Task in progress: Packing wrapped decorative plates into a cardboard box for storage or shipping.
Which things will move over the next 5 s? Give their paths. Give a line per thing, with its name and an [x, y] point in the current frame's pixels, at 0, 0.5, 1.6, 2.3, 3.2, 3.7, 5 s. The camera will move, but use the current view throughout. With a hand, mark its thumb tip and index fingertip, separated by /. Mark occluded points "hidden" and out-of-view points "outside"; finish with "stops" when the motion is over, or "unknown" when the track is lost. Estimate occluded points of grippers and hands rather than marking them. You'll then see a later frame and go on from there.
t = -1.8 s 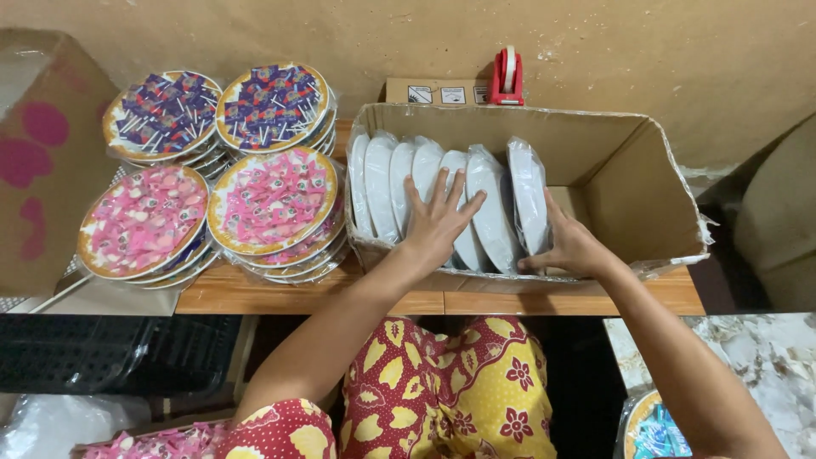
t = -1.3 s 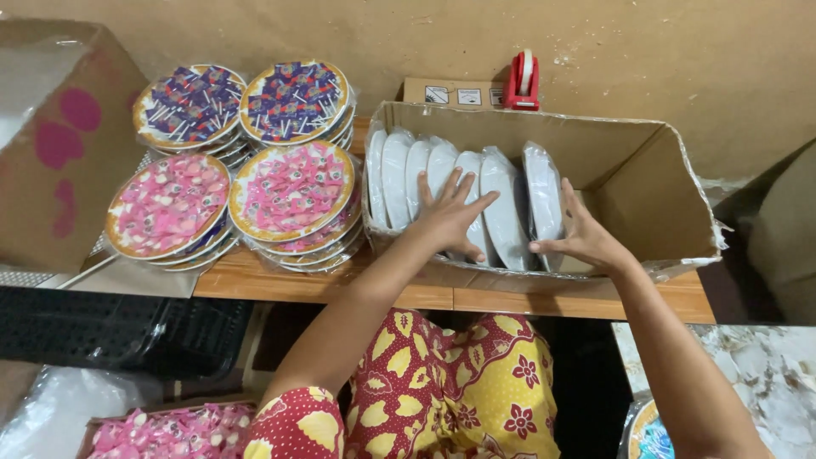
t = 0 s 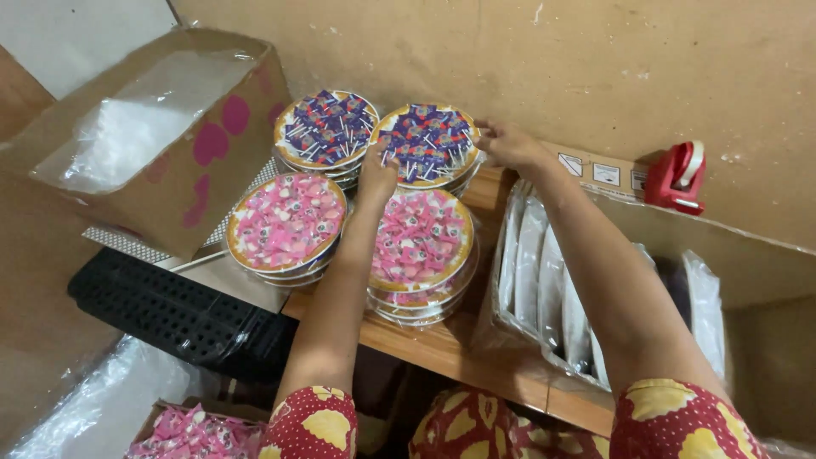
wrapped plate of purple-and-red lollipops: [426, 144] [430, 140] [434, 145] [441, 128] [537, 123] [776, 184] [761, 353]
left hand: [395, 161]/[386, 144] [389, 152]/[367, 144] [389, 166]/[381, 149] [417, 113]/[401, 102] [572, 109]/[564, 75] outside/[789, 117] [788, 290]/[769, 281]
right hand: [473, 141]/[472, 124] [470, 138]/[476, 116] [487, 139]/[488, 144] [490, 97]/[493, 102] [638, 90]/[635, 93] outside [781, 346]/[805, 324]

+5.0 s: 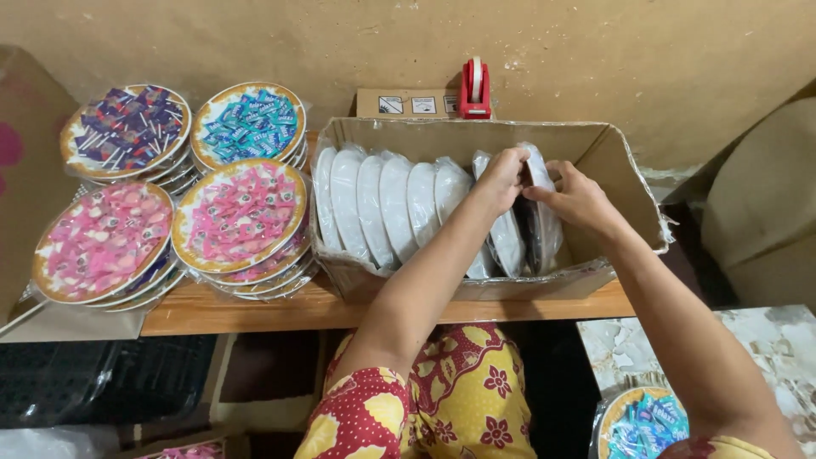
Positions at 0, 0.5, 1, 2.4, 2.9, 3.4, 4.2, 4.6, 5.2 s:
plastic-wrapped plate with white underside: [502, 227] [502, 227] [486, 227] [486, 207] stops
wrapped plate of purple-and-red lollipops: [541, 208] [525, 211] [518, 215] [517, 211] [523, 214] [522, 218] [514, 213] stops
left hand: [533, 150]/[530, 149] [518, 187]/[525, 154] [499, 197]/[505, 181] [481, 200]/[463, 191] [485, 202]/[461, 187] [485, 201]/[462, 188] [414, 167]/[402, 139] [250, 165]/[242, 139] [84, 191]/[68, 175]
right hand: [527, 194]/[547, 173] [527, 161]/[521, 168] [520, 163]/[520, 185] [524, 165]/[529, 197] [536, 173]/[541, 195] [535, 169]/[546, 187] [550, 123]/[549, 132] [325, 94]/[327, 81] [152, 117]/[165, 102]

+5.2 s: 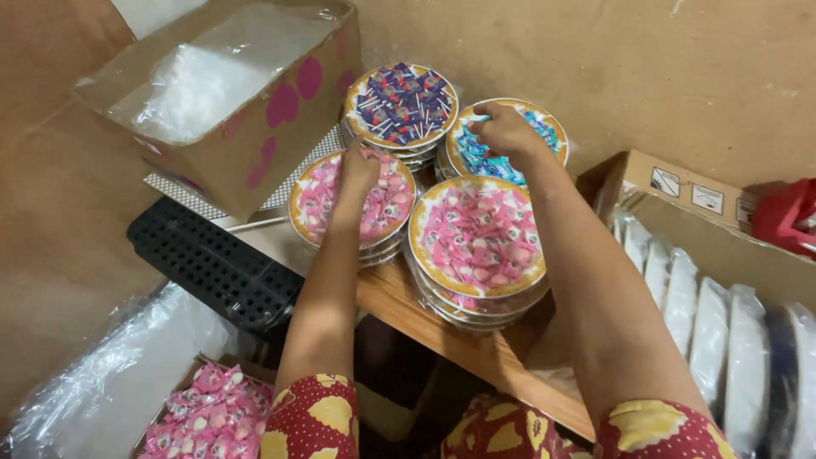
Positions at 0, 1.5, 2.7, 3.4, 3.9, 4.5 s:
plastic-wrapped plate with white underside: [796, 376] [796, 376] [796, 376] [796, 376] [796, 376] [808, 395]
wrapped plate of purple-and-red lollipops: [402, 105] [484, 66] outside outside outside outside
left hand: [373, 159]/[365, 138] [460, 69]/[454, 46] outside outside outside [814, 398]/[811, 330]
right hand: [469, 125]/[477, 112] [545, 72]/[544, 77] outside outside outside outside

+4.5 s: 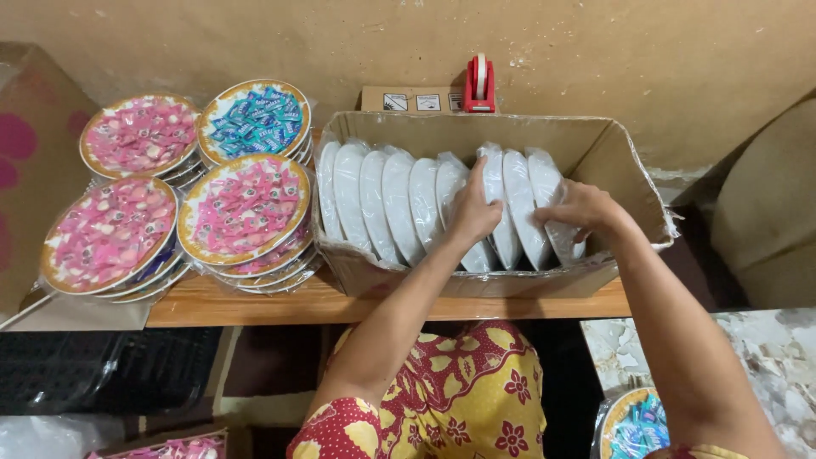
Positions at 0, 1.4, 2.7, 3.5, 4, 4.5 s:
plastic-wrapped plate with white underside: [497, 204] [488, 205] [479, 190] stops
wrapped plate of purple-and-red lollipops: [555, 207] [550, 210] [534, 192] stops
wrapped plate of pink candies: [245, 208] [245, 208] [217, 207] [233, 190] [199, 135] [229, 115]
left hand: [498, 204]/[482, 158] [492, 206]/[495, 177] [173, 230]/[153, 208] [183, 235]/[169, 223] [153, 178]/[131, 169] [212, 154]/[190, 152]
right hand: [532, 225]/[555, 193] [511, 212]/[548, 188] [215, 192]/[199, 165] [279, 203]/[294, 172] [257, 135]/[281, 128] [270, 94]/[273, 103]

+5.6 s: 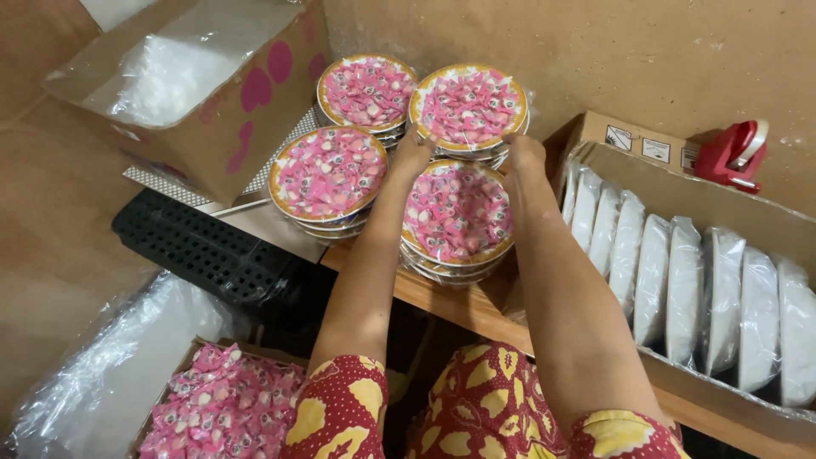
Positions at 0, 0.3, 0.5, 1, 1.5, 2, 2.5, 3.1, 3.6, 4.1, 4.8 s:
wrapped plate of pink candies: [458, 212] [455, 208] [454, 200] [449, 211] [411, 123] [344, 70] [369, 71] [370, 82] stops
left hand: [438, 136]/[416, 127] [420, 192]/[409, 171] [417, 220]/[382, 191] [409, 236]/[383, 212] [365, 144]/[344, 125] [332, 99]/[301, 96] [358, 110]/[347, 109] [355, 117]/[344, 110] [411, 230]/[397, 205] [419, 238]/[404, 228] [385, 208]/[354, 172]
right hand: [503, 131]/[517, 139] [496, 178]/[502, 172] [501, 190]/[507, 184] [499, 208]/[510, 197] [463, 113]/[480, 104] [439, 50]/[438, 68] [432, 60]/[431, 77] [450, 93]/[453, 105] [487, 212]/[506, 194] [503, 225]/[498, 226] [502, 199]/[498, 202]

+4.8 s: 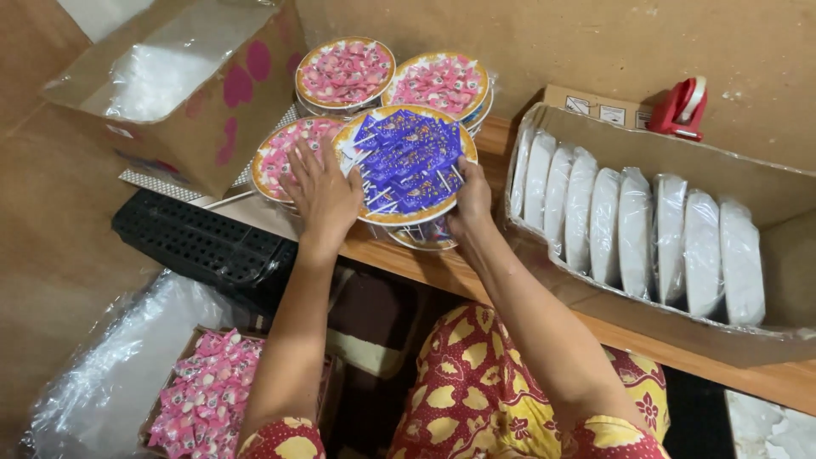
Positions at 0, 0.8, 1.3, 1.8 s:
wrapped plate of blue-violet lollipops: [404, 163] outside outside outside
left hand: [355, 171]/[325, 141] outside outside [666, 242]/[662, 194]
right hand: [464, 160]/[462, 164] outside outside [814, 266]/outside

